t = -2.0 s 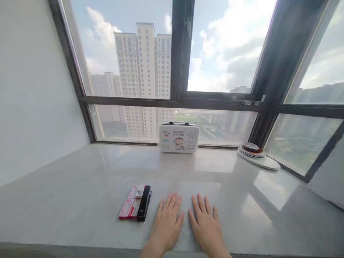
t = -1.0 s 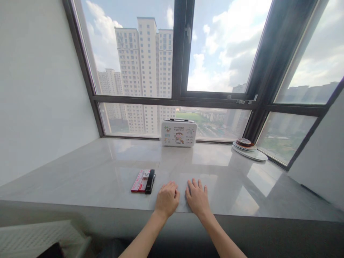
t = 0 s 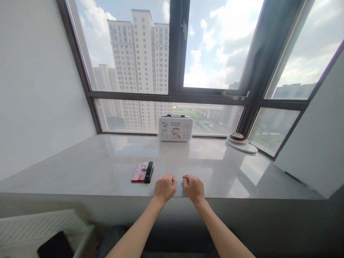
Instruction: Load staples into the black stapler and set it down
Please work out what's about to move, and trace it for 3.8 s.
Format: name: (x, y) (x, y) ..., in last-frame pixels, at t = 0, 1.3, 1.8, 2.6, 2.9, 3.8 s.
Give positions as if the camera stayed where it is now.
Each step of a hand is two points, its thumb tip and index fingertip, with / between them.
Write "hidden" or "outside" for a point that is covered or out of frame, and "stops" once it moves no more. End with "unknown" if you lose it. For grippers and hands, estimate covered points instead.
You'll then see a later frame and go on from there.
black stapler: (149, 172) (163, 165) (173, 165) (179, 167) stops
pink staple box with red logo: (142, 176) (142, 176) (142, 176) (165, 186) (178, 180) (174, 180)
left hand: (173, 179)/(175, 180) (162, 187)/(167, 187) (170, 181)/(170, 171) (162, 186)/(166, 181) (171, 182)/(173, 175) (170, 182)/(172, 173)
right hand: (188, 179)/(183, 178) (162, 166)/(159, 160) (173, 158)/(173, 158) (175, 176)/(175, 182) (182, 175)/(184, 180) (178, 175)/(176, 176)

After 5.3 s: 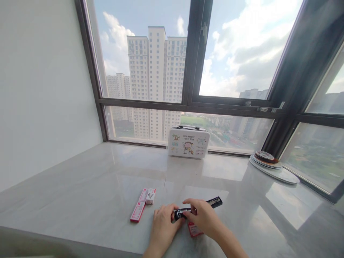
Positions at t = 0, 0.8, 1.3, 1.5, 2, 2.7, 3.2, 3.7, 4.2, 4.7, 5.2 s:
black stapler: (197, 209) (193, 211) (187, 211) (198, 209) (203, 220) (197, 220) stops
pink staple box with red logo: (195, 229) (195, 229) (195, 229) (198, 229) (187, 226) (195, 231) (195, 231) (195, 231) (195, 231) (195, 231) hidden
pink staple box: (138, 211) (138, 211) (138, 211) (138, 211) (138, 211) (137, 212) (157, 234) (187, 223) (190, 225) (190, 225) hidden
pink staple box: (144, 196) (144, 196) (144, 196) (144, 196) (144, 196) (144, 196) (144, 196) (144, 196) (143, 195) (143, 205) (189, 222)
left hand: (181, 219)/(179, 213) (182, 220)/(181, 214) (177, 218)/(179, 211) (185, 228)/(198, 221) (180, 238)/(184, 207) (141, 212)/(134, 201) (154, 248)/(153, 221) (184, 238)/(188, 210) (142, 197)/(146, 189) (144, 212)/(138, 200) (189, 237)/(189, 208)
right hand: (187, 212)/(185, 209) (200, 203)/(199, 203) (190, 214)/(189, 210) (198, 208)/(199, 206) (205, 214)/(198, 214) (206, 212)/(201, 209) (201, 220)/(199, 212) (198, 221)/(195, 216) (200, 220)/(197, 213) (199, 221)/(197, 214) (199, 223)/(195, 216)

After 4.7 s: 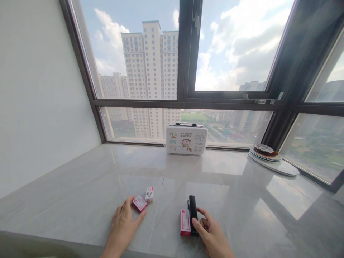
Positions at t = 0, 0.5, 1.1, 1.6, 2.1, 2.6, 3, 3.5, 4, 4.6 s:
pink staple box: (140, 204) (185, 219) (186, 220) stops
left hand: (141, 211)/(134, 200) (184, 234)/(184, 205) (189, 241)/(190, 207) (192, 245)/(190, 207) (194, 248)/(190, 208) (196, 248)/(189, 215) (197, 246)/(190, 217) (197, 246)/(189, 214) (197, 243)/(189, 216) (150, 191)/(146, 203)
right hand: (194, 217)/(194, 210) (194, 219)/(191, 212) (194, 220)/(191, 213) (195, 221)/(193, 214) (195, 221)/(193, 215) (195, 221)/(192, 215) (195, 222)/(193, 215) (195, 222)/(193, 216) (196, 222)/(194, 218) (196, 239)/(201, 213)

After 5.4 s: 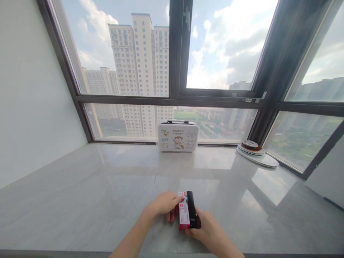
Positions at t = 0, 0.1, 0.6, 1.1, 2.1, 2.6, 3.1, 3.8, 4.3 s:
black stapler: (192, 209) (198, 208) (237, 205) (240, 205) stops
pink staple box with red logo: (184, 227) (190, 226) (231, 218) (235, 218) stops
pink staple box: (184, 223) (190, 222) (231, 214) (236, 214) stops
pink staple box: (184, 214) (190, 212) (231, 208) (237, 209) stops
small white box: (182, 196) (187, 196) (222, 194) (225, 195) stops
left hand: (185, 197)/(178, 215) (190, 197)/(183, 215) (230, 194)/(226, 206) unknown
right hand: (191, 233)/(186, 212) (196, 232)/(190, 213) (239, 225)/(232, 216) (261, 223)/(256, 200) (202, 222)/(201, 205) (205, 222)/(202, 207) (205, 222)/(202, 208) (207, 222)/(203, 210) (206, 226)/(203, 209)

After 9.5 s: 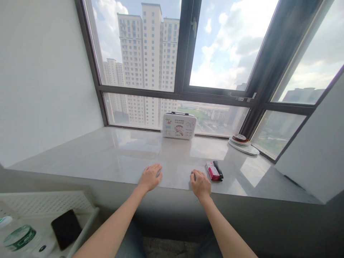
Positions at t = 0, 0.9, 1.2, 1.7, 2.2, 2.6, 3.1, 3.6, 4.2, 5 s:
black stapler: (218, 171) (218, 171) (218, 171) (208, 170) (195, 169) (196, 169) (193, 171) (188, 166) (180, 165) (183, 166)
pink staple box with red logo: (214, 178) (214, 178) (214, 178) (214, 178) (214, 178) (214, 178) (214, 178) (176, 175) (176, 173) (179, 173)
pink staple box: (214, 171) (214, 171) (214, 171) (214, 171) (176, 166) (163, 156) (156, 160) (151, 163) stops
right hand: (195, 175)/(192, 172) (194, 175)/(191, 169) (199, 167)/(197, 166) (206, 162)/(204, 167) (194, 160)/(193, 164) (196, 162)/(195, 166) (193, 165)/(194, 165) (189, 165)/(187, 161) (191, 155)/(186, 157) (185, 167)/(186, 172)

